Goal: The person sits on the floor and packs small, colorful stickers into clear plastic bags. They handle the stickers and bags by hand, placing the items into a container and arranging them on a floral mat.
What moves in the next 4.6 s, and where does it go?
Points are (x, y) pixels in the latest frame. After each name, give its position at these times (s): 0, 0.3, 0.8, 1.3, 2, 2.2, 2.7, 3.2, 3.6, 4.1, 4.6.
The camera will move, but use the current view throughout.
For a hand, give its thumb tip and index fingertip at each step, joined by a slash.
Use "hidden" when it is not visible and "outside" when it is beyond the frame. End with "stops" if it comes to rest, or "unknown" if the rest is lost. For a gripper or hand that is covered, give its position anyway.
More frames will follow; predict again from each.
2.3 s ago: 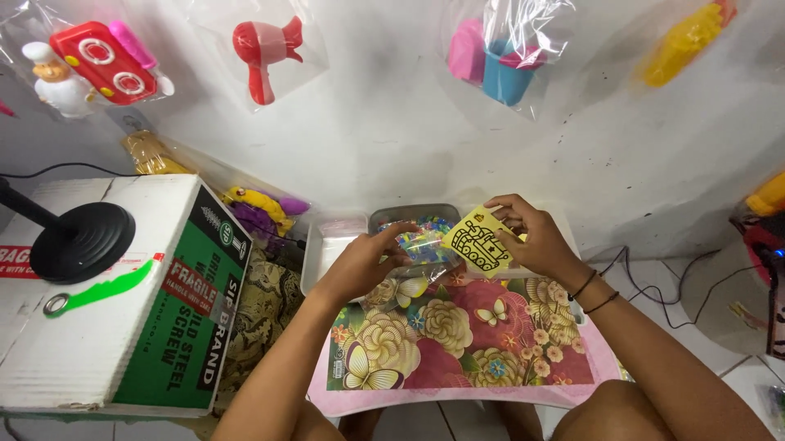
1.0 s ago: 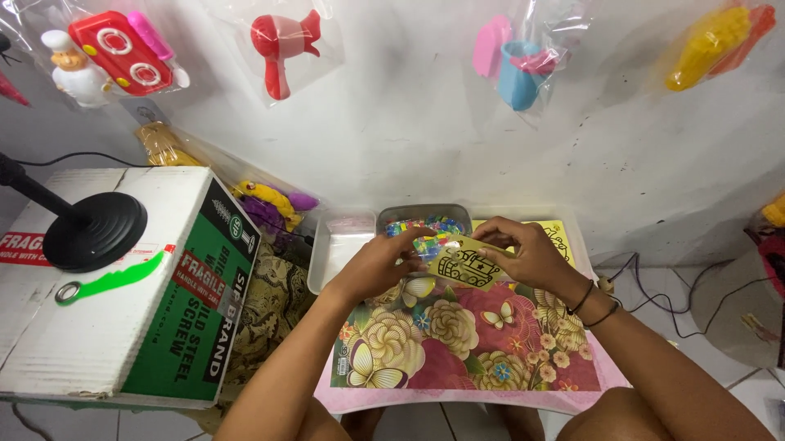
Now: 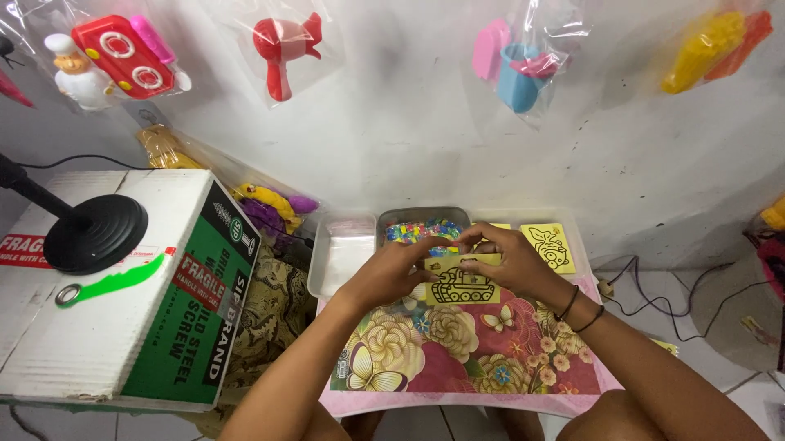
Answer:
yellow card with tank drawing: (462, 279) (462, 270) (456, 273) (455, 274) (443, 278) (442, 277) (441, 277) (443, 276) (448, 261) stops
clear plastic bag: (451, 262) (456, 262) (464, 268) (473, 272) (466, 273) (464, 272) (466, 271) (465, 270) (470, 257) stops
left hand: (430, 279)/(448, 243) (430, 271)/(443, 230) (443, 281)/(455, 239) (430, 280)/(431, 264) (434, 280)/(434, 265) (430, 278)/(432, 264) (435, 279)/(432, 261) (430, 274)/(432, 256) (425, 254)/(422, 245) (423, 261)/(415, 277) (423, 260)/(417, 275)
right hand: (464, 269)/(459, 240) (467, 264)/(464, 237) (469, 273)/(474, 277) (465, 275)/(470, 269) (463, 279)/(480, 271) (463, 278)/(473, 276) (468, 277)/(473, 275) (470, 279)/(479, 275) (476, 266)/(492, 268) (477, 254)/(487, 265) (475, 259)/(489, 266)

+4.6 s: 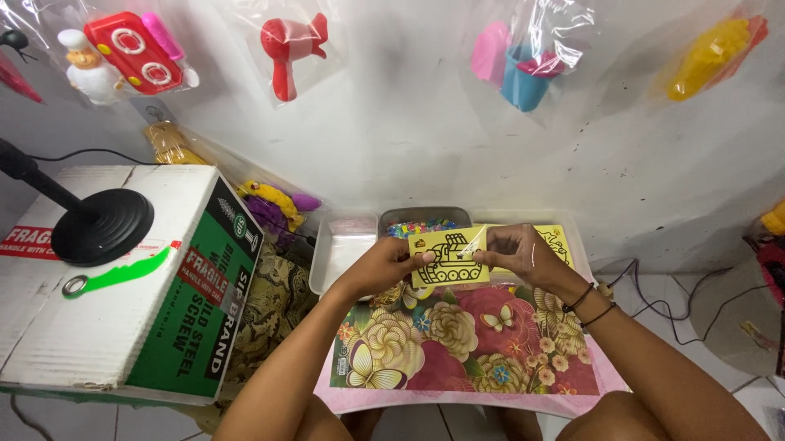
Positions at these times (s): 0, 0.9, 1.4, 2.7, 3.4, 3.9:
clear plastic bag: (471, 255) (469, 256) (462, 241) (463, 245) stops
right hand: (476, 257)/(490, 264) (477, 258)/(491, 263) (528, 203)/(505, 224) (482, 242)/(476, 235) (478, 244)/(482, 257) (482, 238)/(479, 249)

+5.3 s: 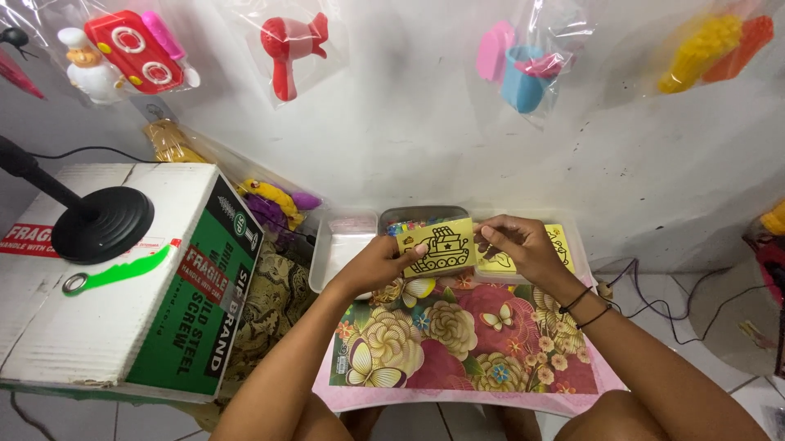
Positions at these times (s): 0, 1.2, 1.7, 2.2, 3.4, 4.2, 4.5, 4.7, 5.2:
yellow card with tank drawing: (437, 249) (397, 213) (394, 229) (388, 232) (416, 244) (437, 261) (435, 262) (438, 267) (448, 273)
clear plastic bag: (456, 245) (413, 203) (407, 222) (403, 225) (436, 241) (458, 257) (457, 258) (457, 263) (467, 271)
strip of small colorful pieces: hidden hidden hidden (427, 254) (498, 229) (463, 241) (455, 242) (450, 248) (443, 255)
left hand: (420, 251)/(414, 266) (379, 216)/(378, 240) (378, 233)/(368, 252) (375, 236)/(361, 255) (395, 241)/(399, 256) (414, 257)/(419, 270) (413, 257)/(416, 272) (415, 261)/(418, 276) (425, 265)/(424, 280)
right hand: (487, 229)/(475, 229) (450, 247)/(448, 245) (440, 279)/(436, 265) (447, 265)/(436, 256) (499, 228)/(495, 221) (480, 247)/(489, 236) (473, 251)/(474, 235) (466, 255)/(470, 248) (459, 265)/(472, 262)

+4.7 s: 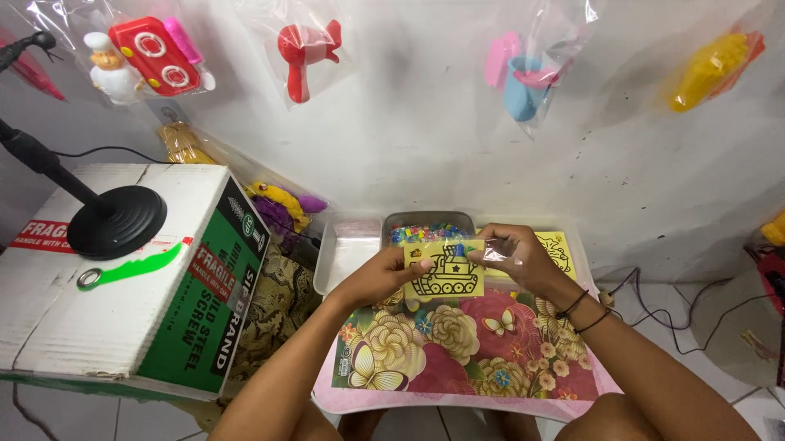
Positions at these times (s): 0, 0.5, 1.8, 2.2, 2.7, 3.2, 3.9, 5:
strip of small colorful pieces: (456, 251) (450, 258) (445, 256) (444, 258) (442, 257) (438, 251) stops
left hand: (423, 263)/(425, 278) (432, 268)/(431, 282) (434, 272)/(437, 278) (434, 274)/(435, 279) (428, 269)/(428, 282) (432, 264)/(433, 277) (426, 259)/(427, 279) (426, 261)/(427, 277)
right hand: (472, 258)/(476, 251) (465, 268)/(479, 265) (468, 256)/(474, 259) (469, 254)/(478, 258) (467, 253)/(478, 260) (471, 253)/(484, 260) (479, 258)/(491, 262) (478, 261)/(501, 267)

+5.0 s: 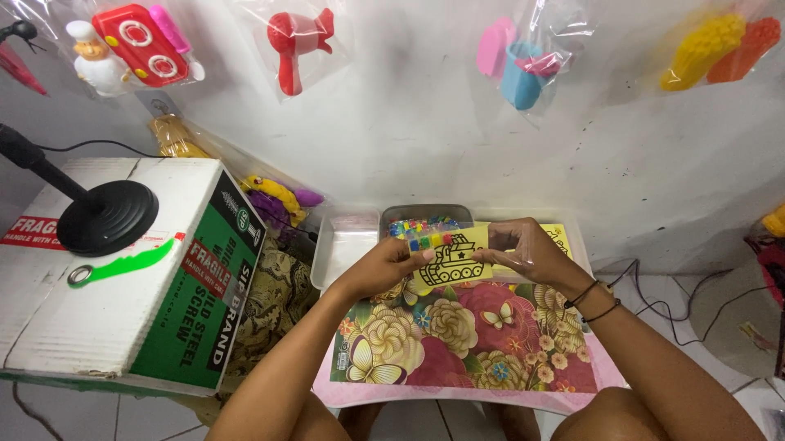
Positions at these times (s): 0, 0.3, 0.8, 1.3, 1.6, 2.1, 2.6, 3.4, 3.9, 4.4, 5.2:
yellow card with tank drawing: (450, 257) (447, 259) (447, 260) (445, 260) (445, 259) (437, 255) (414, 229) (423, 242) (424, 244) stops
clear plastic bag: (471, 254) (468, 254) (468, 255) (466, 255) (465, 255) (457, 252) (431, 220) (436, 234) (438, 236) stops
strip of small colorful pieces: (430, 241) (429, 242) (428, 243) (428, 243) (428, 242) (419, 238) (393, 216) (411, 229) stops
left hand: (421, 256)/(423, 272) (426, 256)/(425, 275) (424, 256)/(424, 273) (421, 256)/(423, 271) (420, 256)/(422, 271) (419, 249)/(418, 267) (394, 230)/(389, 254) (410, 241)/(393, 263) stops
right hand: (474, 256)/(497, 262) (473, 256)/(494, 260) (473, 259)/(493, 259) (472, 259)/(491, 260) (469, 258)/(491, 259) (464, 249)/(480, 254) (445, 274)/(435, 270) (409, 302)/(393, 287) (411, 303)/(399, 287) (399, 311)/(398, 289) (391, 313)/(394, 304)

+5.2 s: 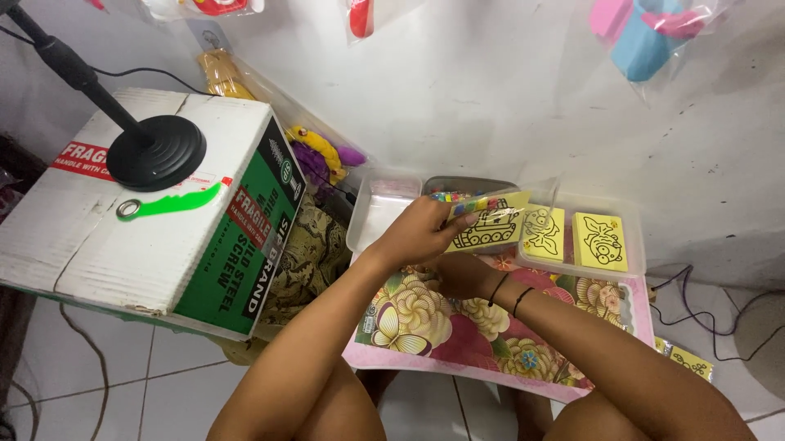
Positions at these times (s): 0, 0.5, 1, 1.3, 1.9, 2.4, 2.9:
yellow card with tank drawing: (486, 222) (485, 225) (486, 225) (487, 226) (490, 225) (497, 227) (500, 228)
clear plastic bag: (502, 217) (501, 221) (502, 221) (503, 222) (506, 221) (514, 223) (518, 225)
right hand: (425, 285)/(429, 277) (445, 278)/(440, 271) (434, 266)/(445, 265) (440, 261)/(439, 249) (476, 272)/(478, 270) (501, 297)/(503, 297) (516, 298)/(516, 301)

